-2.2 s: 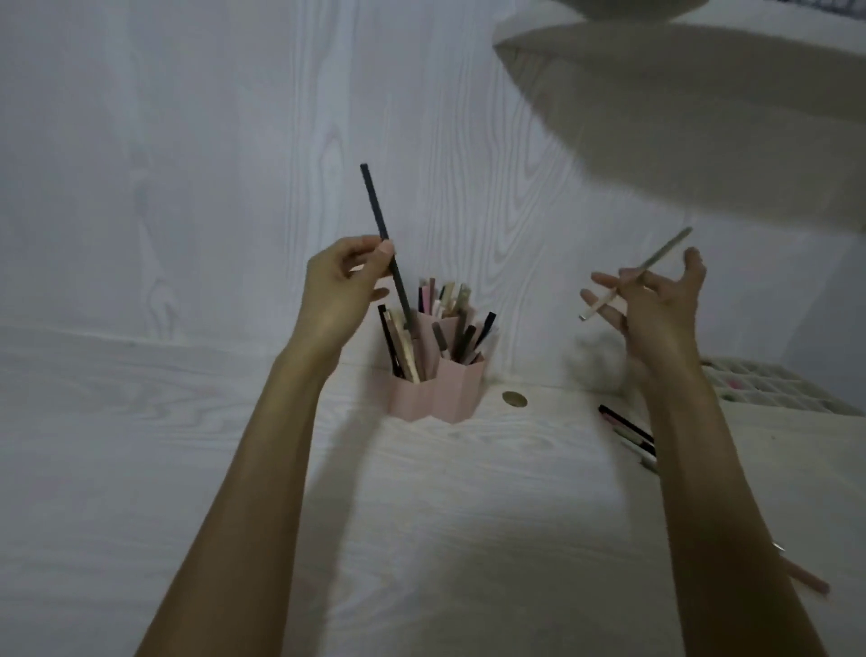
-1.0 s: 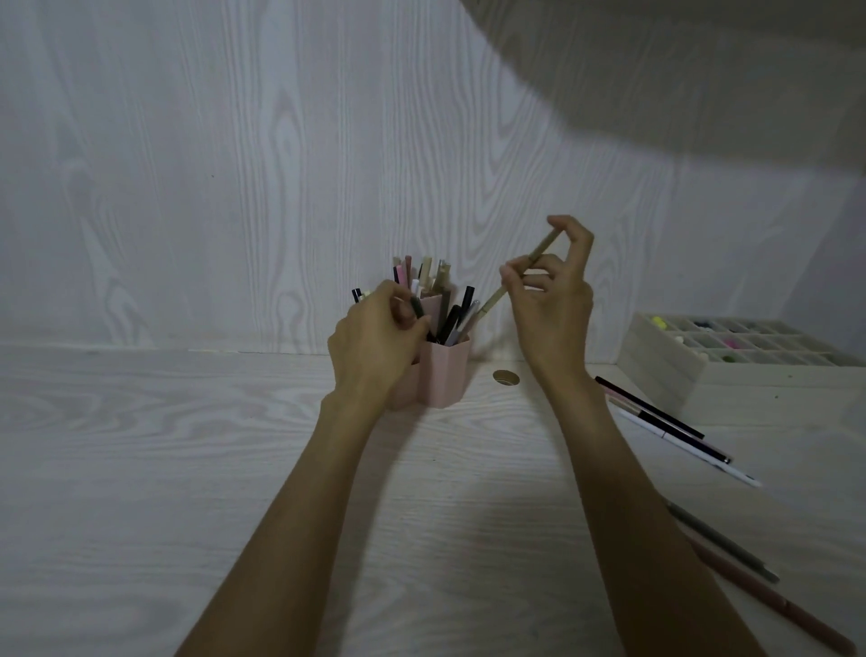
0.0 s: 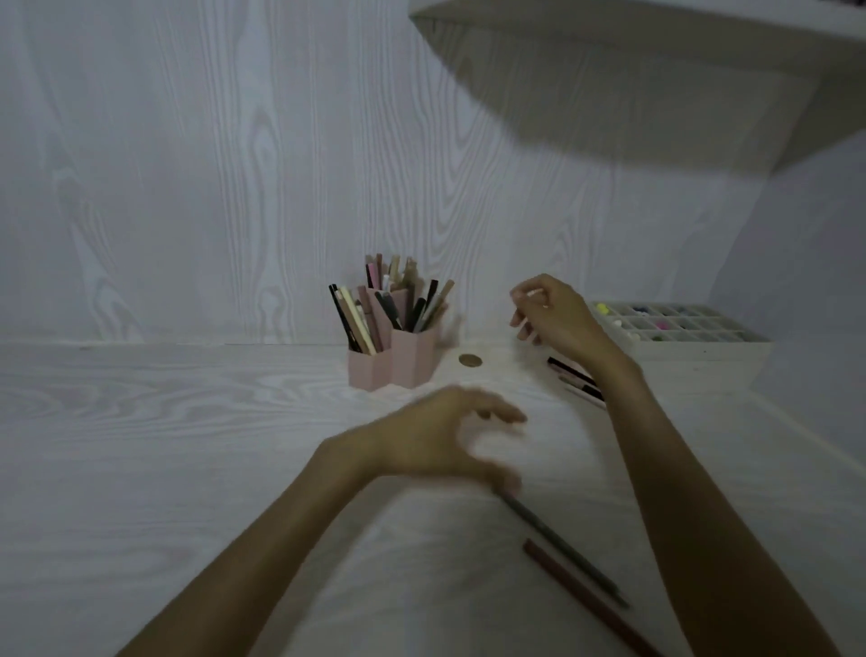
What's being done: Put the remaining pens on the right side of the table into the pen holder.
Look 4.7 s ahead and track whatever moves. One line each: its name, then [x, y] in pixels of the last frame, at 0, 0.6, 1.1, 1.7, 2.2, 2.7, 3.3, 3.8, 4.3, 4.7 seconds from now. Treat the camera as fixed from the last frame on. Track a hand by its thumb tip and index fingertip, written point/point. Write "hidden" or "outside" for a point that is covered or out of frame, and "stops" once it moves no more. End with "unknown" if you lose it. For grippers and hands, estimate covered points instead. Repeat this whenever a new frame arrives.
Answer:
gray pen: [560, 546] [483, 533] [372, 442] [321, 382] [343, 276] [354, 330] stops
dusty rose pen: [593, 600] [560, 568] [461, 468] [437, 279] [427, 226] [412, 253] [402, 275] hidden hidden hidden
white pen: [587, 397] [587, 397] [587, 397] [587, 397] [587, 397] [587, 397] [587, 397] [587, 397] [587, 397] [627, 420]
black pen with pale green end: [587, 389] [587, 389] [587, 389] [587, 389] [587, 389] [587, 389] [587, 389] [587, 389] [587, 389] [630, 414]
left hand: [515, 473]/[527, 419] [505, 552]/[493, 529] [372, 443]/[364, 442] [318, 375]/[314, 377] [353, 279]/[304, 218] [349, 299]/[345, 283] [350, 296]/[341, 287] [391, 246]/[387, 241] [573, 404]/[584, 392] [594, 408]/[606, 402]
right hand: [515, 292]/[507, 297] [527, 532]/[520, 534] [486, 472]/[483, 467] [471, 259]/[480, 235] [461, 210]/[488, 192] [429, 230]/[442, 211] [413, 266]/[414, 290] [582, 287]/[558, 304] [643, 398]/[643, 401] [628, 419]/[638, 420]

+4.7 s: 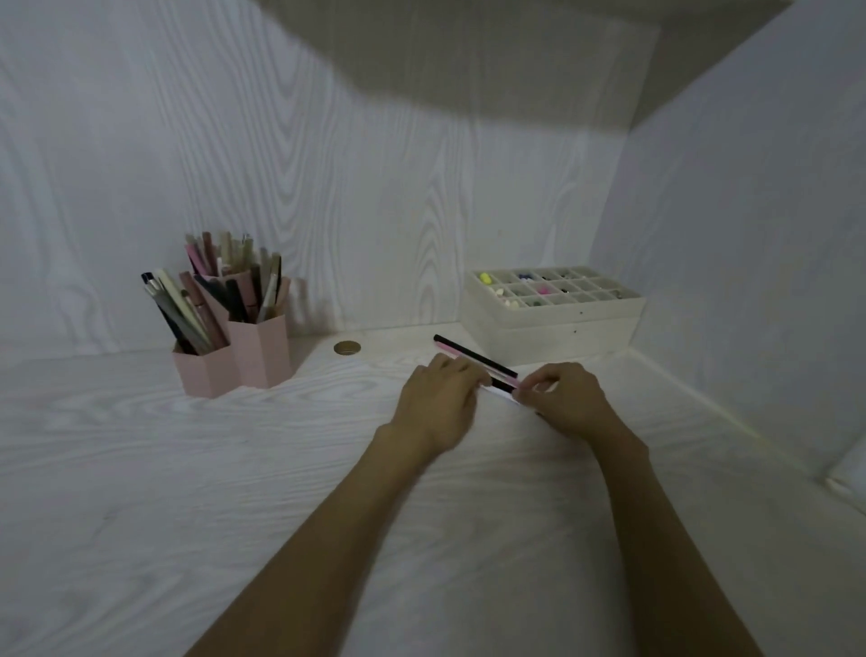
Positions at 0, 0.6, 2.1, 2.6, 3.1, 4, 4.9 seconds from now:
white pen: [501, 394] [467, 402] [152, 309] [180, 321] [179, 332] stops
black pen with pale green end: [505, 387] [478, 379] [425, 185] [324, 185] [256, 301] stops
pink and silver pen: [487, 371] [487, 371] [487, 371] [487, 371] [487, 371] [372, 474] [377, 497]
black pen: [475, 356] [475, 356] [475, 356] [475, 356] [475, 356] [464, 355] [388, 379]
left hand: [473, 385]/[488, 377] [440, 393]/[439, 391] [139, 269]/[110, 260] [166, 280]/[164, 266] [155, 271]/[154, 265] [312, 454]/[352, 440] [388, 536]/[354, 478]
right hand: [509, 392]/[519, 391] [501, 387]/[510, 386] [449, 147]/[467, 133] [337, 135]/[359, 117] [233, 288]/[245, 291] [462, 369]/[469, 343] [397, 379]/[397, 374]

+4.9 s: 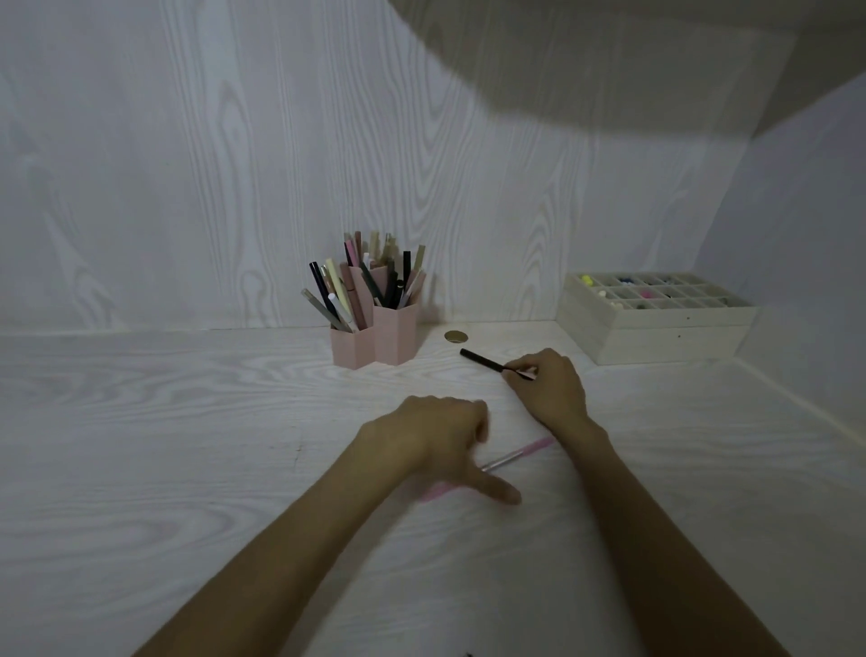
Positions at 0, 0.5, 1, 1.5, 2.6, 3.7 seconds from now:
pink and silver pen: [491, 466] [400, 435] [328, 153] [359, 210] [336, 249] [336, 249]
black pen: [498, 366] [502, 367] [492, 367] [493, 365] [359, 237] [341, 304]
left hand: [519, 492]/[480, 445] [420, 425]/[402, 414] [339, 156]/[309, 109] [360, 208]/[355, 156] [258, 384]/[251, 369] [256, 382]/[245, 363]
right hand: [507, 366]/[505, 363] [513, 366]/[512, 362] [502, 366]/[499, 362] [503, 367]/[500, 362] [377, 226]/[374, 228] [420, 188]/[416, 162]

